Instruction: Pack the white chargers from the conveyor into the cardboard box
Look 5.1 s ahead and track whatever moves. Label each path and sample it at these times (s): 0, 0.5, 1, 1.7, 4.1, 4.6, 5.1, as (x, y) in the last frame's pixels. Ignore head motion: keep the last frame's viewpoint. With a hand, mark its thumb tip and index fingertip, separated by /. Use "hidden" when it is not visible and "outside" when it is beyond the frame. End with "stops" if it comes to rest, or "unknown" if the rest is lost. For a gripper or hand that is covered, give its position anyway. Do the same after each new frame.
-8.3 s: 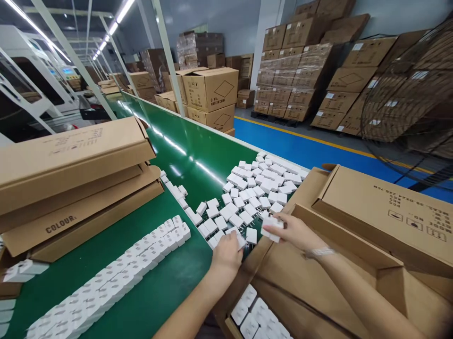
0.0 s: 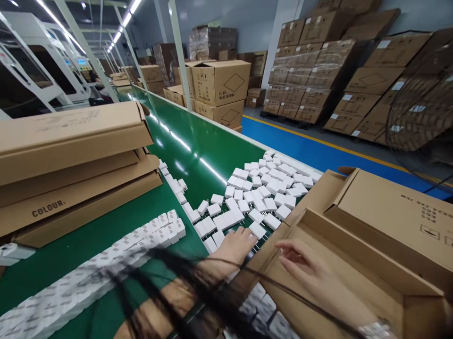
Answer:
pair of white chargers: hidden hidden hidden (262, 273) (310, 313) outside (317, 330)
pair of white chargers: hidden (255, 221) (255, 213) (293, 305) outside outside outside
left hand: (242, 249)/(252, 246) (220, 223)/(235, 218) (244, 220)/(249, 227) (258, 251)/(271, 267) outside/(317, 302) outside outside/(310, 330)
right hand: (279, 256)/(272, 253) (249, 221)/(256, 225) (251, 213)/(255, 215) (273, 318)/(276, 286) outside unknown

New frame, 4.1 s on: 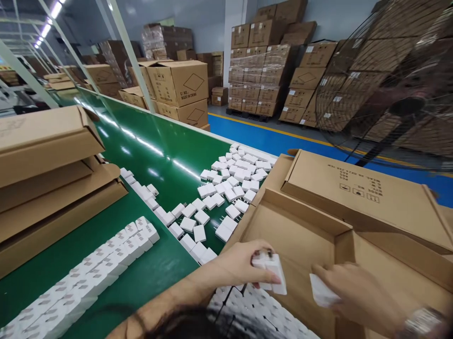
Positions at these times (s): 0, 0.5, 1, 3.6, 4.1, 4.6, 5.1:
pair of white chargers: (270, 271) (308, 304) (282, 285) hidden hidden hidden hidden
pair of white chargers: (323, 290) (316, 304) (307, 320) hidden hidden hidden hidden
pair of white chargers: hidden hidden hidden hidden (247, 237) (308, 281) (320, 306)
pair of white chargers: hidden hidden hidden hidden hidden (249, 242) (263, 289)
left hand: (285, 286)/(276, 261) (311, 324)/(315, 307) (290, 298)/(278, 287) (208, 227)/(217, 222) (222, 215)/(225, 213) (248, 251)/(248, 233) (266, 300)/(267, 272)

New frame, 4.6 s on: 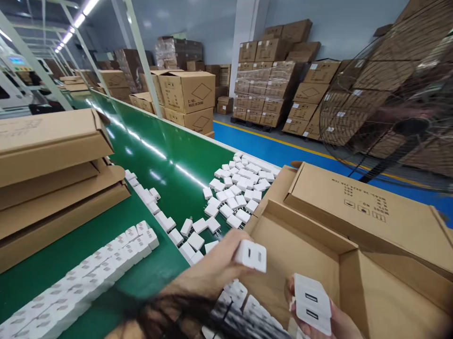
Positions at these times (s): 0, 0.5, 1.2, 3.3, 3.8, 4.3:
pair of white chargers: (312, 303) (326, 332) (318, 338) hidden hidden hidden
pair of white chargers: (251, 255) (265, 308) (268, 312) hidden hidden hidden
white charger: hidden hidden hidden hidden (228, 263) (239, 297)
white charger: hidden hidden hidden hidden (249, 265) (265, 293)
left hand: (250, 265)/(251, 245) (268, 321)/(270, 290) (271, 335)/(275, 296) (211, 238)/(218, 237) (224, 271)/(232, 256) (238, 302)/(247, 285)
right hand: (323, 308)/(292, 287) outside/(300, 327) outside/(293, 328) (216, 236)/(222, 233) (250, 276)/(242, 254) (255, 305)/(248, 270)

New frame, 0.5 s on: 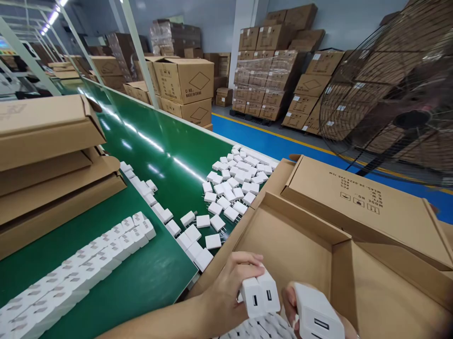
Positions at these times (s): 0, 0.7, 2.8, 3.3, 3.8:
pair of white chargers: (317, 315) (310, 320) hidden hidden hidden
white charger: hidden hidden hidden (224, 252) (234, 284)
white charger: hidden hidden hidden (245, 254) (260, 280)
left hand: (262, 305)/(265, 276) (265, 318)/(270, 282) (208, 229)/(215, 227) (220, 260)/(228, 245) (234, 288)/(242, 272)
right hand: (334, 329)/(293, 310) outside/(287, 311) (213, 227)/(219, 224) (246, 264)/(238, 243) (250, 291)/(244, 259)

